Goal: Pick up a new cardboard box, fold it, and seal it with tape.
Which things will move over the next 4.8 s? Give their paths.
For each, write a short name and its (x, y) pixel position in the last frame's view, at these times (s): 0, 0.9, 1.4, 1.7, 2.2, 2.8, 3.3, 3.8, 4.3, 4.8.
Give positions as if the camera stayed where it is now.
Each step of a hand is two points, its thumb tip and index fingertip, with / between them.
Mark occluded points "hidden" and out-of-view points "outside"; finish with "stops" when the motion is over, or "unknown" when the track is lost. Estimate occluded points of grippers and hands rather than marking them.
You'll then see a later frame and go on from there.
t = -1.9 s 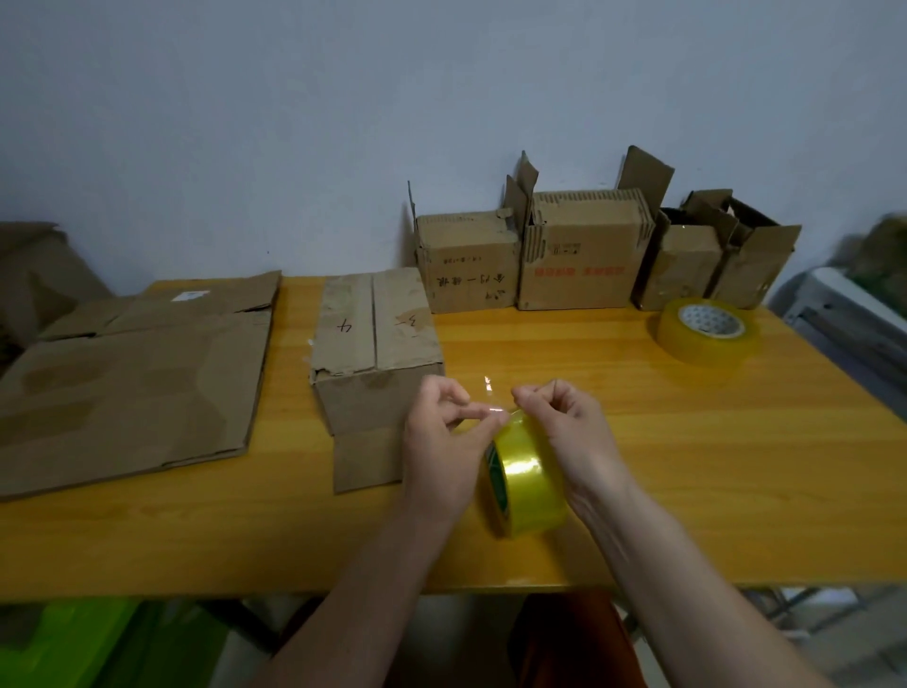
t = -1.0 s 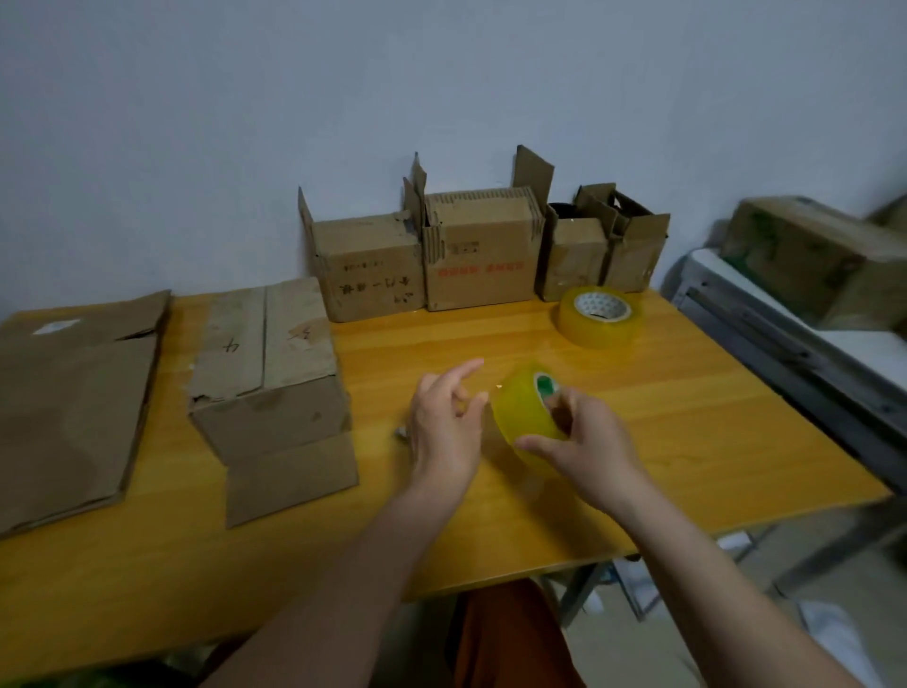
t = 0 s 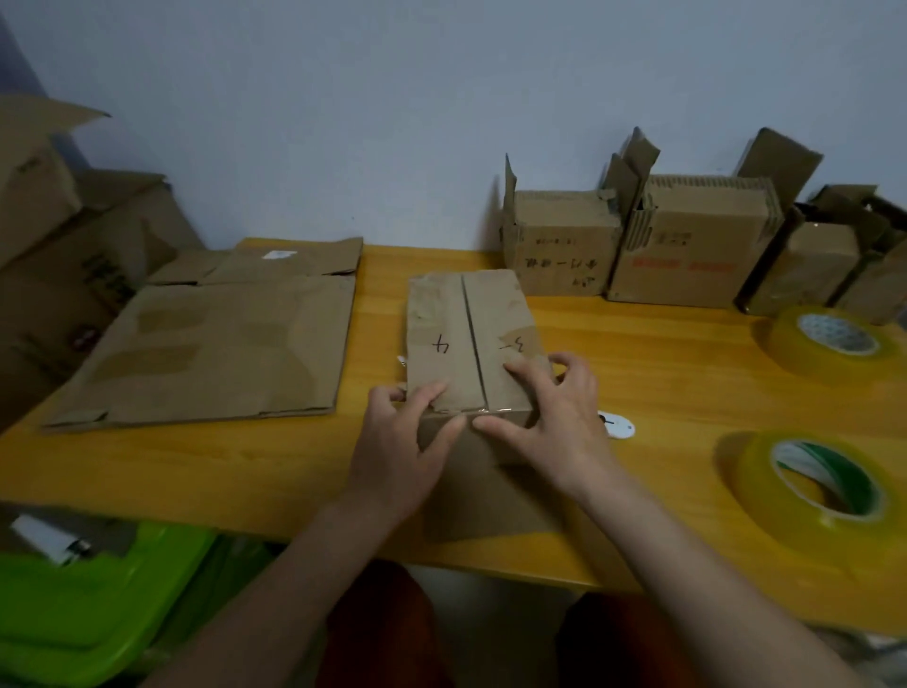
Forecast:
yellowish tape roll with green core: (818, 492) (818, 492) (818, 492) (818, 492) (818, 492) (818, 492) (818, 492) (804, 486) (744, 450) (686, 423)
left hand: (457, 413)/(440, 372) (484, 410)/(488, 399) (485, 405)/(488, 400) (482, 405)/(486, 399) (485, 413)/(487, 402) (488, 419)/(490, 403) (582, 424)/(602, 388) (696, 485)/(698, 424) (673, 459)/(692, 408) (633, 417)/(601, 374)
right hand: (476, 417)/(506, 361) (495, 388)/(467, 383) (467, 338)/(458, 326) (469, 361)/(454, 339) (444, 280)/(455, 283) (444, 275)/(448, 260) (732, 450)/(720, 408) (772, 538)/(785, 496) (710, 482)/(725, 466) (683, 441)/(675, 425)

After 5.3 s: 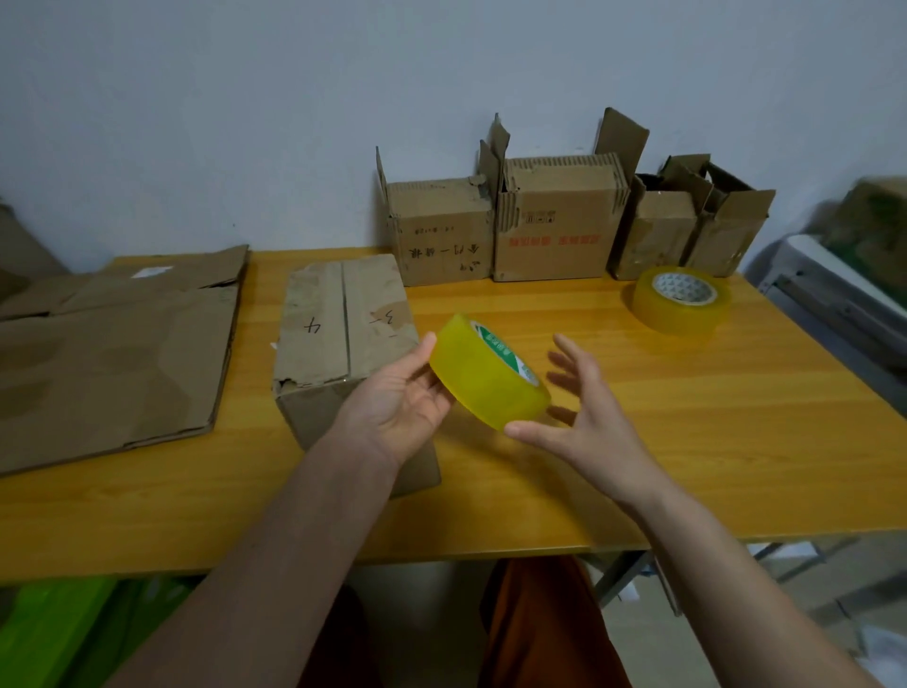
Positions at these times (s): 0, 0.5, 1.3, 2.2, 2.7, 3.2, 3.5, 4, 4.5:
yellowish tape roll with green core: (489, 373) (491, 344) (553, 421) (481, 423) (487, 412) (479, 382) (492, 374) (478, 365) (484, 354)
left hand: (443, 344)/(454, 339) (441, 317)/(444, 319) (563, 428)/(552, 381) (489, 362)/(480, 381) (417, 390)/(419, 397) (365, 406)/(376, 422) (284, 420)/(282, 439) (237, 388)/(232, 418) (249, 358)/(249, 375)
right hand: (506, 430)/(546, 333) (531, 401)/(553, 355) (574, 398)/(591, 410) (459, 400)/(475, 402) (485, 433)/(545, 361) (471, 397)/(482, 359) (522, 383)/(519, 321) (518, 376)/(500, 330) (519, 347)/(498, 302)

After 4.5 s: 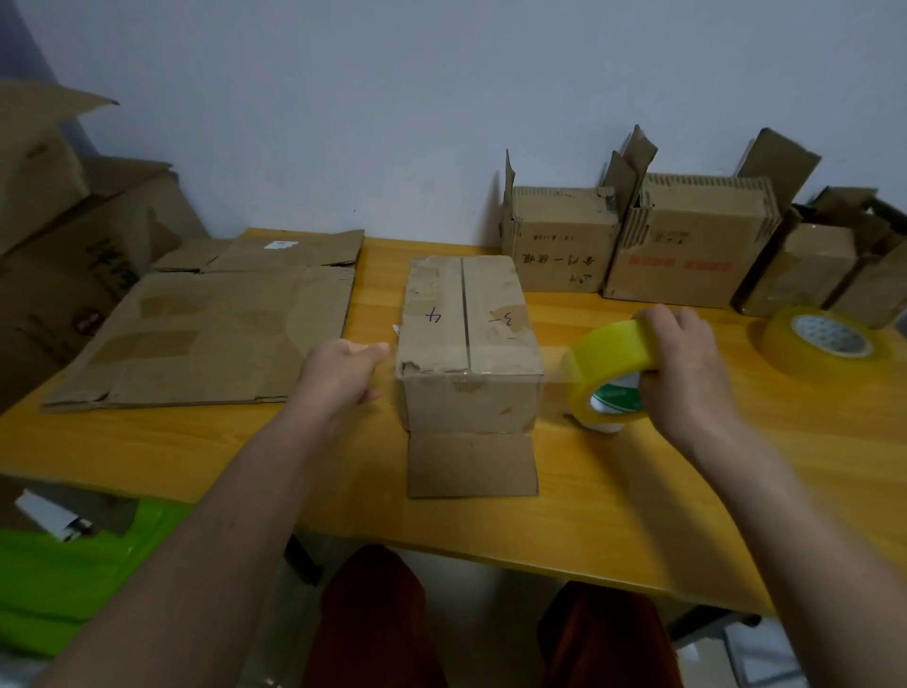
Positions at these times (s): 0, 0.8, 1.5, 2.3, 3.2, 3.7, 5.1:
cardboard box marked 3 and 4: (468, 348) (468, 348) (438, 344) (491, 353) (559, 322) stops
yellowish tape roll with green core: (615, 373) (577, 382) (543, 434) (546, 476) (527, 428) (540, 439) (540, 467)
small white box cutter: (601, 427) hidden hidden (625, 406) (570, 337) (534, 341) (533, 364)
left hand: (383, 339)/(377, 355) (393, 385)/(390, 390) (512, 373)/(482, 333) (498, 417)/(514, 367) (495, 343)/(434, 306) (565, 404)/(488, 385) (515, 396)/(514, 399)
right hand: (651, 372)/(635, 321) (599, 389)/(593, 335) (534, 450)/(522, 384) (608, 419)/(615, 414) (546, 332)/(560, 353) (511, 329)/(504, 342) (540, 368)/(520, 359)

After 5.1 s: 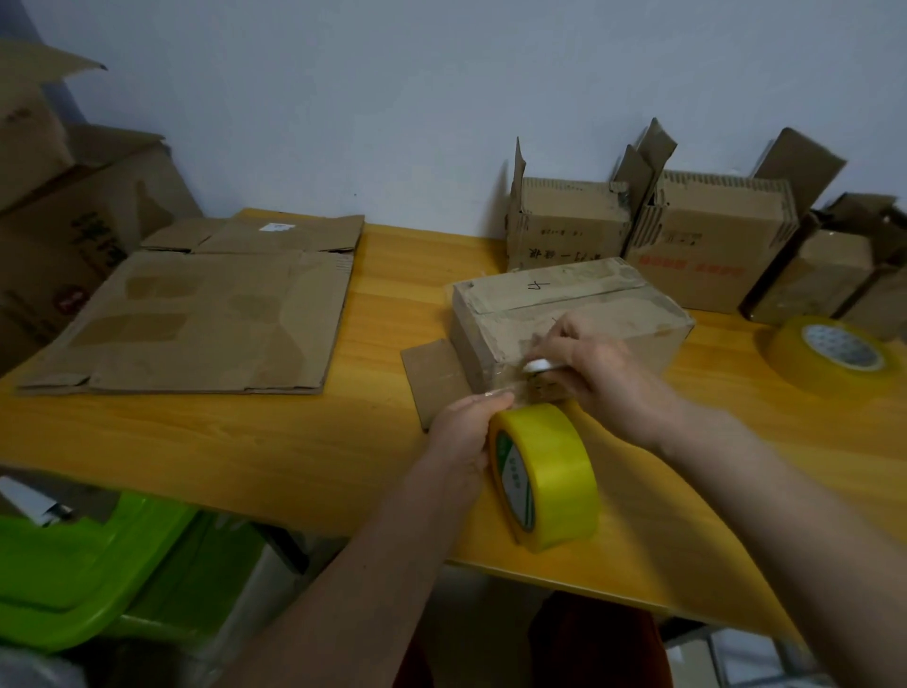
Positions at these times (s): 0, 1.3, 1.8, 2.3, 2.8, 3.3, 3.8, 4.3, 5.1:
cardboard box marked 3 and 4: (567, 326) (567, 323) (570, 326) (570, 326) (570, 326) (570, 326) (557, 331) (487, 349) (465, 357)
yellowish tape roll with green core: (543, 475) (538, 479) (564, 473) (607, 474) (676, 479) (741, 466) (765, 476) stops
small white box cutter: (539, 366) hidden hidden hidden hidden hidden (588, 419) stops
left hand: (518, 398)/(517, 401) (514, 404)/(516, 404) (557, 401)/(557, 396) (614, 409)/(574, 310) (693, 402)/(688, 403) (662, 381)/(644, 329) (531, 295)/(509, 291) (475, 373)/(452, 355) (418, 346)/(450, 322)
right hand: (547, 372)/(526, 361) (546, 387)/(501, 352) (572, 365)/(563, 386) (618, 386)/(644, 402) (721, 391)/(724, 389) (733, 480)/(762, 482) (633, 402)/(653, 360) (573, 304)/(560, 317) (519, 331)/(492, 332)

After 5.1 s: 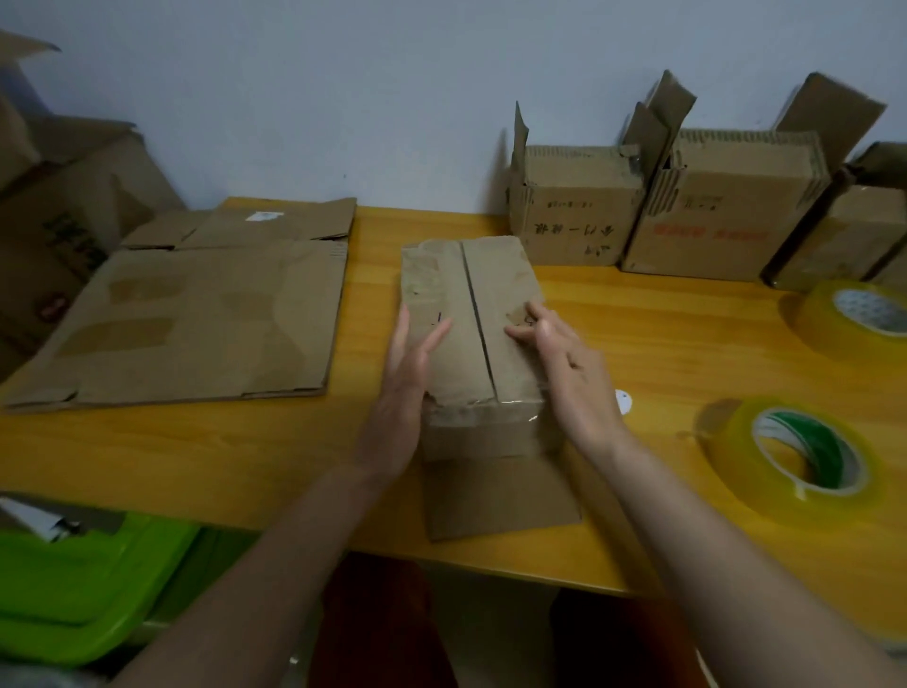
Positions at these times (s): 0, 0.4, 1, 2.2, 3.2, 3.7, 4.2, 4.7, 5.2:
cardboard box marked 3 and 4: (476, 349) (470, 347) (471, 347) (463, 346) (465, 324) (464, 325) (460, 344) (519, 367) (515, 353)
small white box cutter: (622, 403) (622, 403) (622, 403) (622, 403) (617, 403) (615, 403) (742, 392) stops
left hand: (426, 344)/(458, 314) (469, 427)/(472, 373) (377, 436)/(424, 362) (436, 424)/(429, 367) (446, 403)/(410, 343) (542, 367)/(513, 307) (527, 426)/(469, 383) (463, 432)/(511, 362) (668, 459)/(636, 374)
right hand: (535, 319)/(504, 320) (502, 415)/(498, 333) (438, 412)/(450, 332) (509, 370)/(502, 333) (519, 386)/(523, 337) (629, 396)/(610, 386) (587, 320)/(616, 282) (600, 339)/(632, 319) (641, 355)/(651, 340)

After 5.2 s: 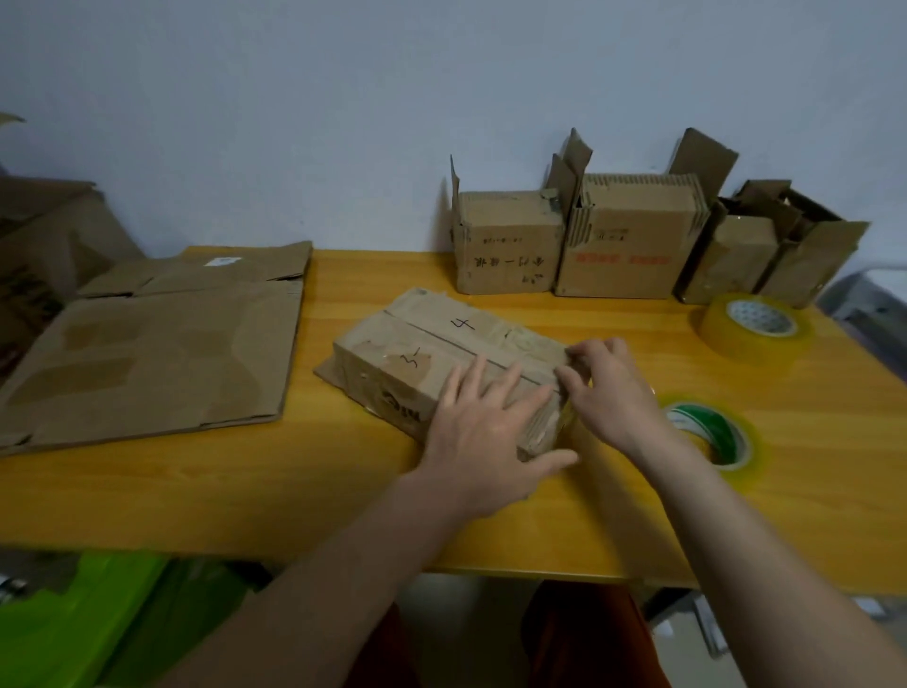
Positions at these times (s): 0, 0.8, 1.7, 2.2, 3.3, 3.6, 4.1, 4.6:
yellowish tape roll with green core: (707, 440) (688, 447) (602, 452) (576, 426) (617, 391) (616, 392) (623, 421) (590, 373)
left hand: (576, 445)/(554, 378) (564, 471)/(571, 400) (499, 366)/(515, 373) (529, 408)/(522, 391) (516, 394)/(530, 385) (474, 401)/(481, 397) (413, 423)/(413, 418) (377, 368)/(384, 384)
right hand: (559, 363)/(569, 350) (660, 485)/(671, 449) (605, 503)/(616, 450) (580, 477)/(592, 413) (631, 390)/(682, 331) (627, 402)/(648, 352) (653, 425)/(654, 351) (632, 370)/(623, 308)

